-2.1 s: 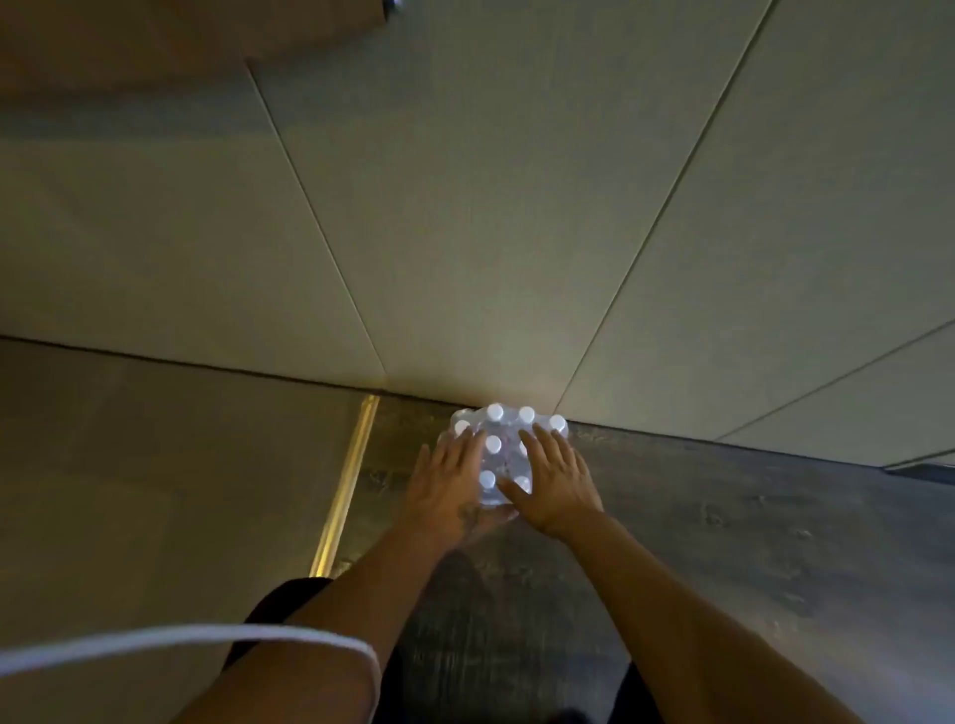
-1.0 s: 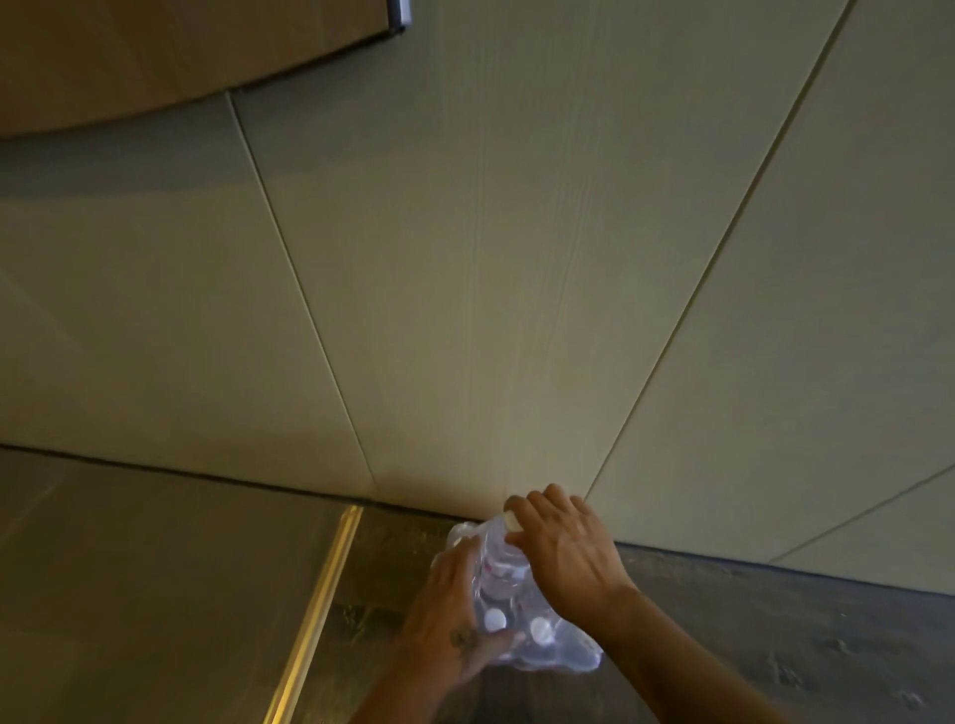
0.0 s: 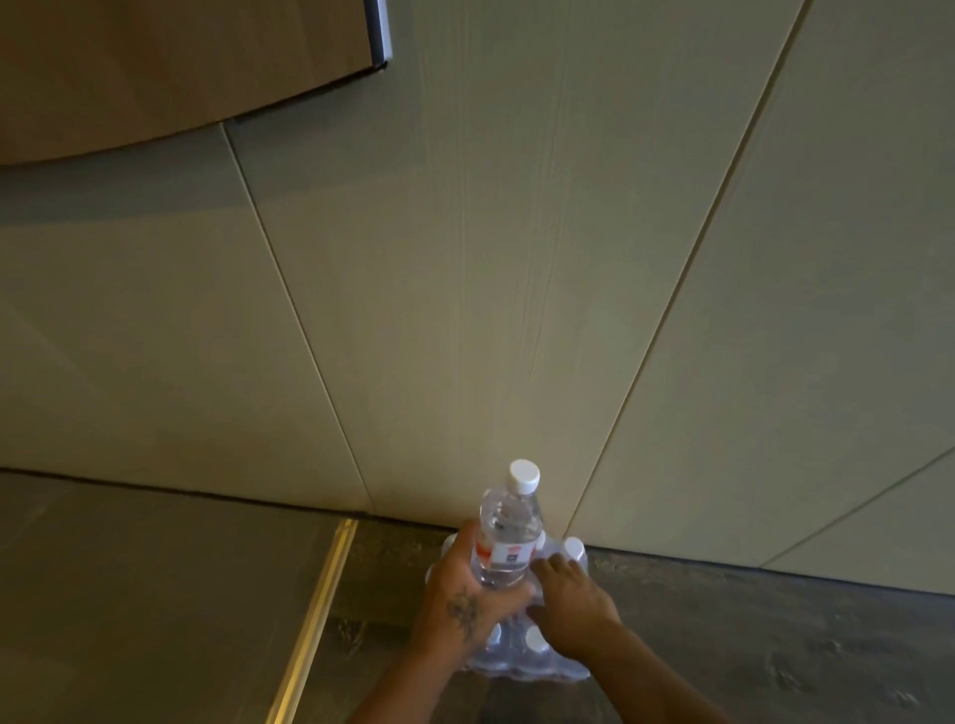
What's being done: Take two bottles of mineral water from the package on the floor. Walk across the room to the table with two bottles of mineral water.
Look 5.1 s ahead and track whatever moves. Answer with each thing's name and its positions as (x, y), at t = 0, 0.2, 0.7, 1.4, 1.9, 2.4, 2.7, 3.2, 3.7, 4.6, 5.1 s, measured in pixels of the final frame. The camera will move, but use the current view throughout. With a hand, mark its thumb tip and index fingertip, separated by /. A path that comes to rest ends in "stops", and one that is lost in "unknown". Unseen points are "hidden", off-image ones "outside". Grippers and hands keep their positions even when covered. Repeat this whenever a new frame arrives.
clear water bottle with white cap and red-white label: (507, 537) (508, 533) (499, 522) (518, 514) (516, 514) (499, 503) (500, 480) hidden hidden hidden hidden
clear water bottle with white cap and red-white label: hidden hidden (546, 548) (552, 524) (547, 522) (553, 516) (583, 514) hidden hidden hidden hidden
left hand: (535, 595)/(505, 535) (549, 583)/(502, 526) (533, 570)/(503, 518) (539, 573)/(513, 523) (540, 568)/(509, 519) (536, 560)/(501, 510) (544, 552)/(510, 495) unknown
right hand: (520, 600)/(526, 554) (529, 601)/(530, 552) (564, 525)/(566, 508) (556, 483)/(555, 458) (524, 527)/(537, 463) (544, 519)/(547, 491) (595, 494)/(566, 488) unknown

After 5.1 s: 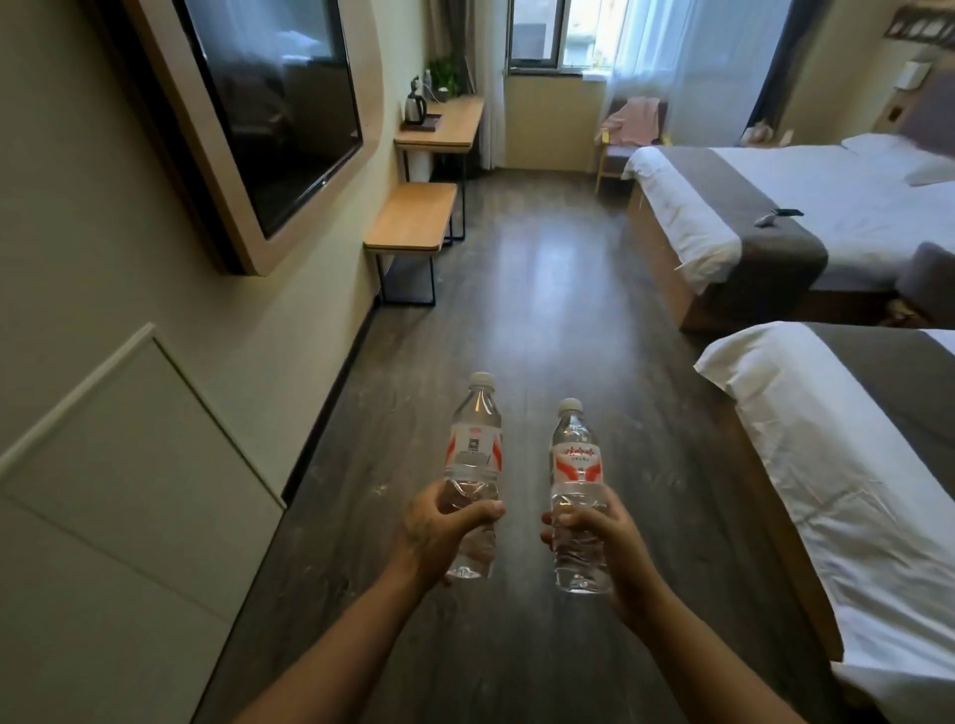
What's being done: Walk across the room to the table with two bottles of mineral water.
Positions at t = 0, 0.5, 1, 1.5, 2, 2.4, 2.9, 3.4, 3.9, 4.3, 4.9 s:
clear water bottle with white cap and red-white label: (473, 473) (487, 337) (487, 226) (497, 169) (494, 132) (495, 114) (503, 94) (503, 80) (506, 74) (509, 67) (507, 62)
clear water bottle with white cap and red-white label: (577, 493) (552, 353) (537, 236) (536, 178) (525, 143) (522, 122) (526, 101) (524, 86) (526, 78) (527, 72) (525, 66)
left hand: (499, 501)/(480, 484) (504, 344)/(491, 352) (497, 229)/(489, 242) (506, 169)/(499, 182) (501, 130)/(497, 143) (500, 114)/(497, 124) (509, 92)/(505, 103) (508, 78)/(505, 87) (511, 73)/(508, 81) (513, 65)/(510, 74) (511, 60)/(508, 69)
right hand: (553, 521)/(563, 487) (536, 366)/(545, 354) (525, 243)/(533, 244) (528, 182)/(532, 185) (518, 144)/(523, 148) (516, 122)/(521, 129) (522, 101)/(524, 108) (519, 85)/(522, 92) (522, 77)/(524, 83) (524, 71)/(526, 78) (522, 66)/(524, 71)

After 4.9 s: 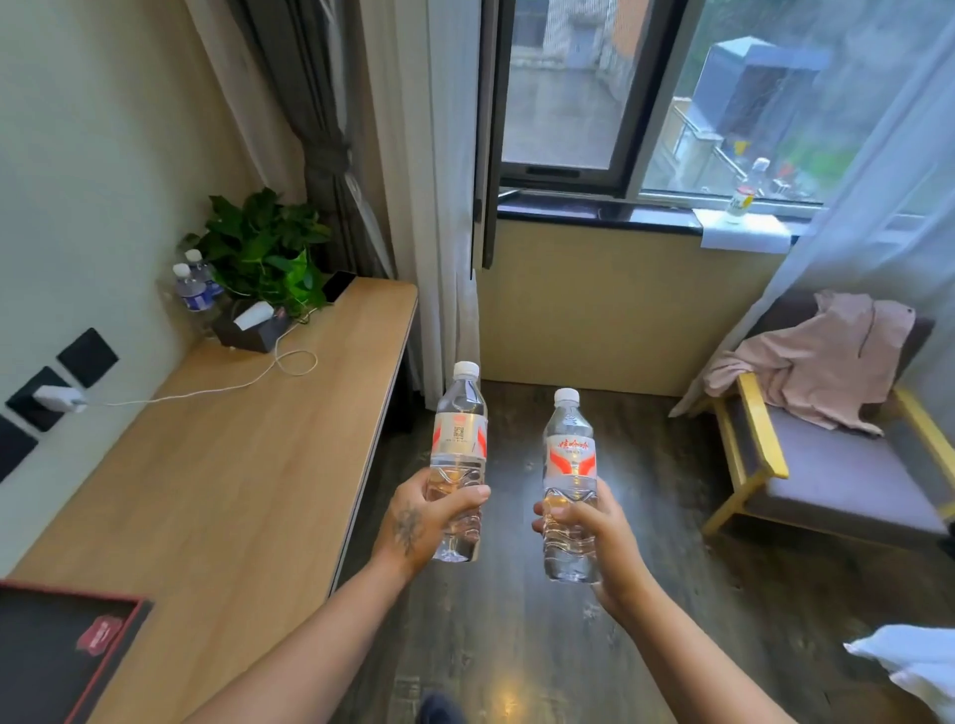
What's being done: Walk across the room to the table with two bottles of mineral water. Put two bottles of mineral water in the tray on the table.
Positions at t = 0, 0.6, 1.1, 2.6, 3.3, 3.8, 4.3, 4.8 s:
clear water bottle with white cap and red-white label: (458, 460) (412, 421) (205, 610) outside outside outside outside outside
clear water bottle with white cap and red-white label: (570, 482) (509, 406) (313, 497) outside outside outside outside outside
left hand: (482, 489)/(467, 473) (439, 439)/(425, 438) (272, 597)/(245, 608) outside outside outside outside outside
right hand: (551, 517)/(558, 487) (505, 436)/(501, 413) (330, 535)/(306, 511) (22, 608)/(6, 608) outside outside outside outside

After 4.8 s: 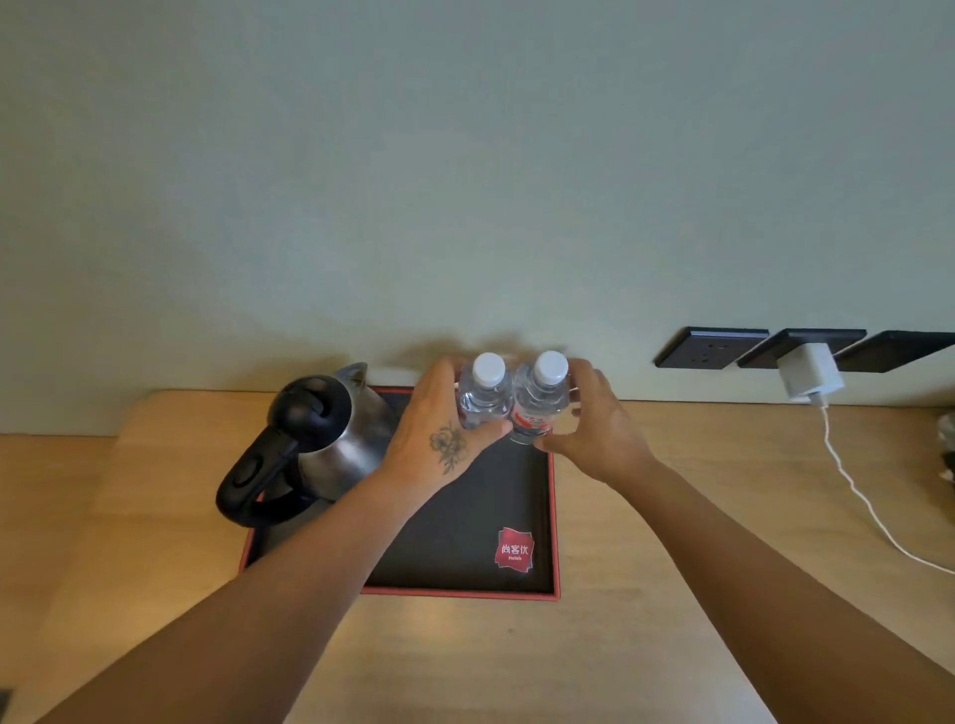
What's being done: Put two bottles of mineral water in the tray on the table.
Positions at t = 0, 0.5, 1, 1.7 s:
left hand: (511, 424)/(474, 374) (460, 377)/(517, 376) (501, 369)/(482, 345) (509, 374)/(484, 348)
right hand: (532, 441)/(555, 371) (548, 383)/(538, 351) (547, 393)/(549, 361) (546, 393)/(543, 362)

